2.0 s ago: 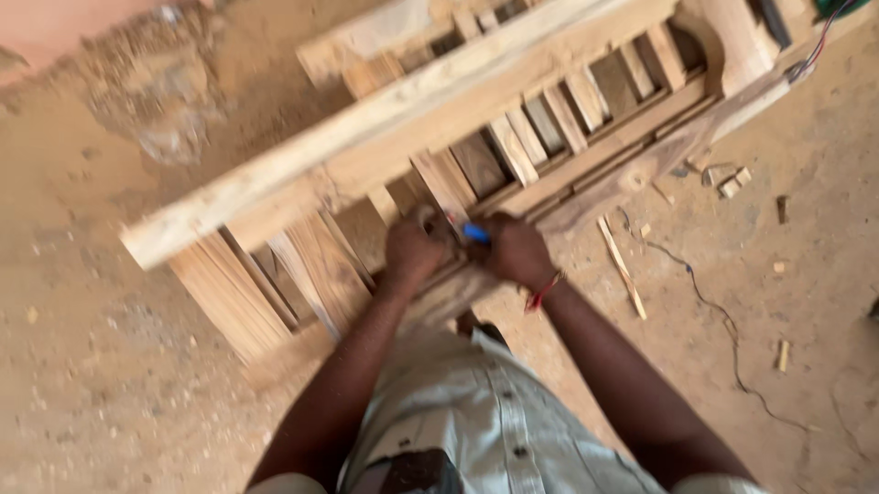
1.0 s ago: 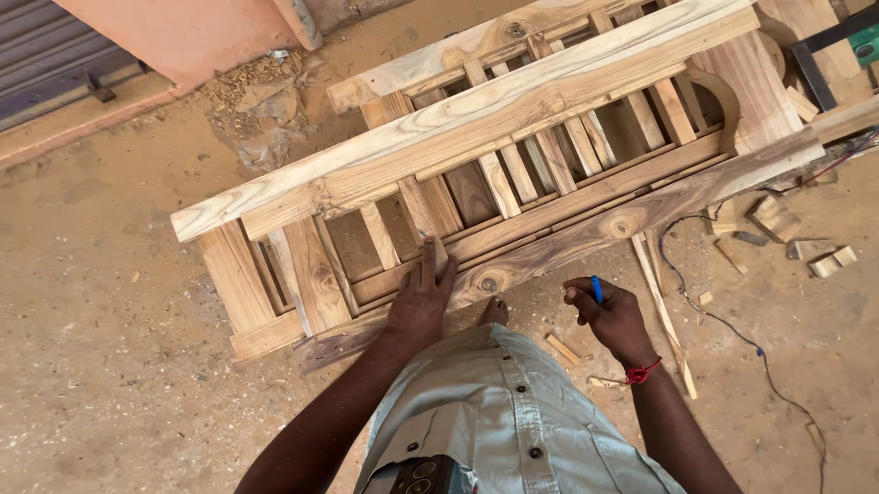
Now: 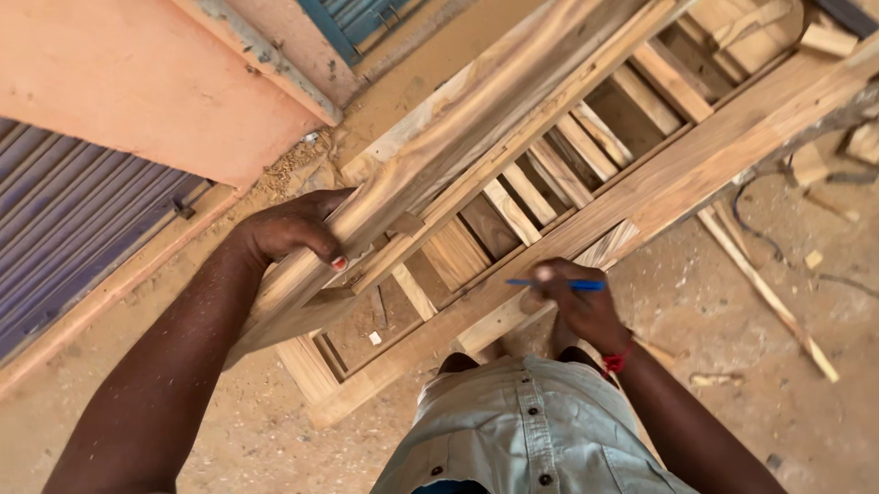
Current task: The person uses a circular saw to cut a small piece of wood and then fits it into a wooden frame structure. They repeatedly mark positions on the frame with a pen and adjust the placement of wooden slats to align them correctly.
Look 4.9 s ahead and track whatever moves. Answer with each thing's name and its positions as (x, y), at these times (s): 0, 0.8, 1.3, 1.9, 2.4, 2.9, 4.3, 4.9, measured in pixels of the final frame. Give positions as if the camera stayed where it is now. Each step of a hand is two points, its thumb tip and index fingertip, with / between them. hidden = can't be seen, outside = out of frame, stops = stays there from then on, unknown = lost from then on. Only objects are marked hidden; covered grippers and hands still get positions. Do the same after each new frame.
blue pen: (563, 284) (509, 256) (472, 221) (504, 197) (459, 208) (508, 191) (640, 338) (647, 353)
short open wooden frame: (446, 158) (433, 167) (408, 166) (391, 167) (375, 182) (398, 179) (407, 173) (407, 173)
short wooden slat: (405, 222) (410, 209) (393, 205) (378, 210) (343, 223) (367, 219) (312, 197) (602, 335)
left hand: (336, 261)/(372, 201) (348, 234)/(381, 176) (342, 226)/(377, 178) (356, 226)/(378, 179) (336, 239)/(353, 185) (355, 236)/(382, 187) (353, 221)/(348, 228) (538, 301)/(532, 266)
right hand: (543, 273)/(530, 275) (485, 254)/(482, 245) (457, 218)/(450, 210) (489, 197)/(480, 183) (446, 213)/(437, 199) (499, 194)/(481, 180) (629, 333)/(618, 322) (627, 347)/(637, 333)

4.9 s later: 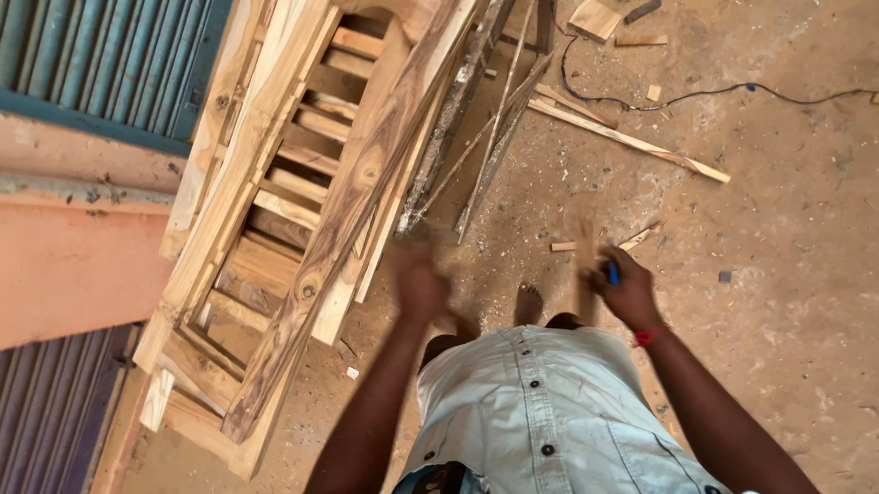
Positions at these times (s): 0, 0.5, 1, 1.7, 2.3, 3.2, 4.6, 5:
blue pen: (613, 272) (664, 347) (692, 387) (651, 397) (615, 298) (487, 187) (574, 11) (523, 108)
short open wooden frame: (309, 192) (309, 192) (309, 192) (309, 192) (346, 172) (354, 182) (365, 276) (398, 368)
left hand: (459, 266)/(437, 233) (383, 213)/(393, 178) (405, 202)/(427, 163) (434, 186)/(451, 157) (407, 206)/(387, 164) (402, 202)/(370, 179) (393, 378)/(363, 339) (419, 477)/(394, 431)
right hand: (589, 273)/(596, 253) (650, 340)/(655, 337) (676, 373)/(674, 367) (634, 383)/(638, 381) (605, 282)/(597, 280) (440, 217)/(422, 207) outside/(529, 36) (522, 134)/(522, 139)

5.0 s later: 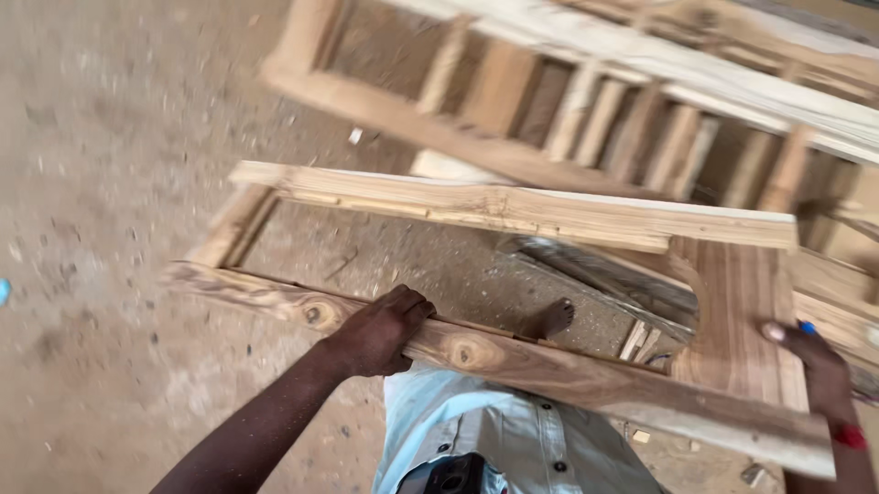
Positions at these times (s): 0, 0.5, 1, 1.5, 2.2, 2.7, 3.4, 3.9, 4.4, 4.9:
blue pen: (808, 328) (568, 373) (476, 289) (495, 303) (568, 402) (804, 454) outside outside outside outside
short open wooden frame: (494, 291) (403, 316) (334, 217) (322, 188) stops
left hand: (402, 359)/(428, 313) (357, 330)/(373, 305) (309, 253)/(312, 244) (338, 391)/(335, 376) (392, 313)/(391, 298) (586, 296)/(596, 265) (568, 275)/(569, 245) (561, 265)/(566, 237) (558, 288)/(588, 219) (568, 270)/(610, 221)
right hand: (778, 333)/(756, 323) (539, 346)/(553, 347) (455, 285)/(463, 286) (474, 294)/(479, 298) (561, 420)/(556, 390) (787, 460)/(774, 434) outside outside outside (836, 488)/(854, 479)

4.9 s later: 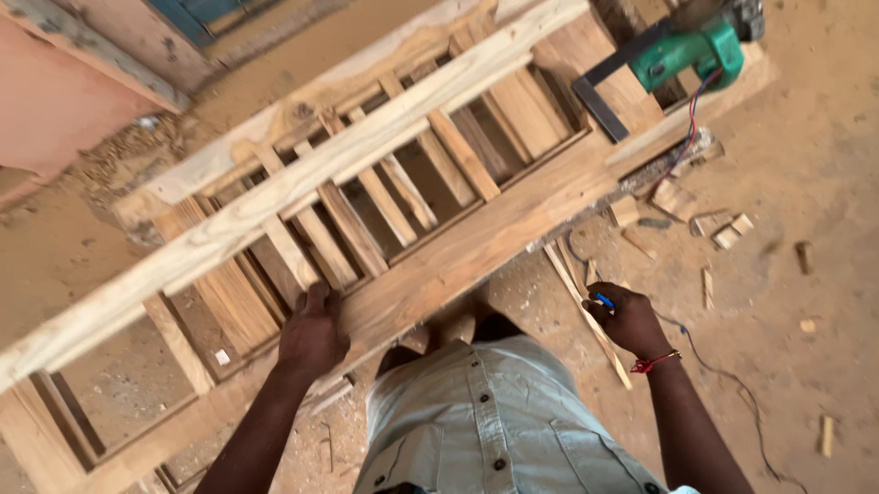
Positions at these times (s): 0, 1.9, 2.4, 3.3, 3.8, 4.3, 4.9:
blue pen: (604, 302) (588, 258) (484, 306) (550, 301) (586, 285) (554, 260) (512, 261)
long slatted wooden frame: (316, 240) hidden hidden (311, 246) (314, 280) (289, 295) (300, 306)
metal try square: (593, 85) (581, 243) (501, 292) (523, 297) stops
right hand: (589, 304)/(593, 290) (570, 257)/(576, 257) (495, 307)/(494, 307) (536, 306)/(537, 309) (558, 283)/(548, 287) (526, 251)/(515, 249) (479, 252)/(476, 246)

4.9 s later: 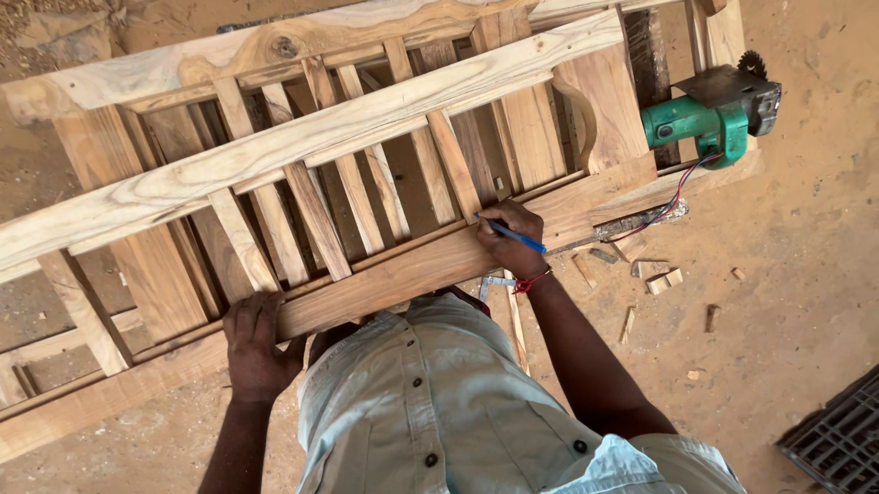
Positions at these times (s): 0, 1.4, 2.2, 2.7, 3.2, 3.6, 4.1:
blue pen: (514, 235) (535, 251) (474, 278) (378, 302) (369, 300) (367, 297) (379, 303)
left hand: (306, 332)/(281, 294) (310, 332)/(286, 297) (290, 343)/(268, 302) (300, 340)/(274, 297) (302, 335)/(273, 293) stops
right hand: (484, 218)/(483, 213) (501, 238)/(501, 234) (433, 277)/(430, 268) (344, 292)/(339, 285) (340, 285)/(336, 283) (341, 291)/(336, 288) (349, 294)/(347, 290)

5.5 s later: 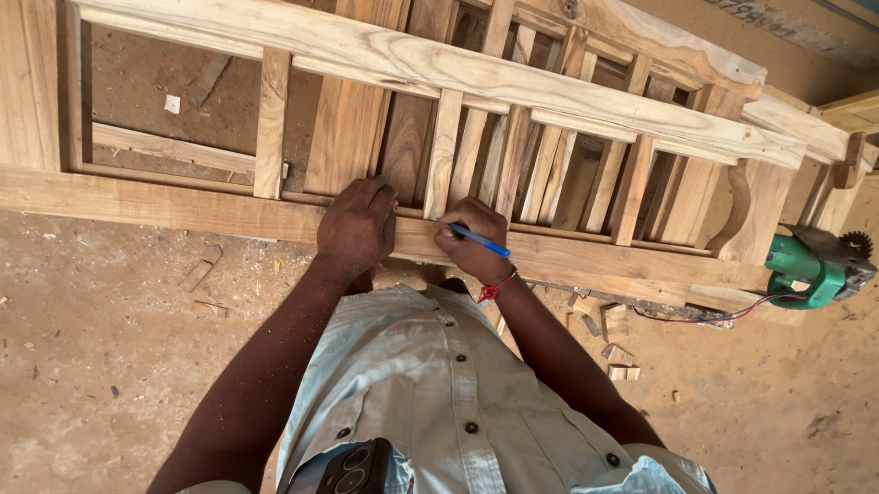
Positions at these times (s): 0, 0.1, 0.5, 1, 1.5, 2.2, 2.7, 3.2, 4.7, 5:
blue pen: (475, 239) (475, 235) (480, 254) (477, 246) (361, 254) (344, 250) (342, 236) (354, 234) (732, 245) (835, 154)
long slatted wooden frame: (439, 154) (439, 154) (439, 154) (439, 154) (439, 154) (439, 154) (439, 154) (439, 154) (532, 165) (568, 91)
left hand: (391, 209)/(392, 195) (390, 210)/(391, 195) (389, 210)/(390, 196) (391, 210)/(392, 198) (245, 195)/(247, 180) (253, 197)/(252, 186) (252, 194)/(249, 181) (253, 194)/(252, 180) (456, 258)/(491, 176) (483, 131)/(507, 89)
right hand: (445, 221)/(447, 217) (442, 223)/(445, 219) (442, 240)/(445, 234) (443, 240)/(442, 234) (331, 245)/(326, 236) (316, 242)/(311, 236) (314, 224)/(309, 217) (316, 221)/(313, 214) (682, 262)/(682, 200) (760, 159)/(795, 104)

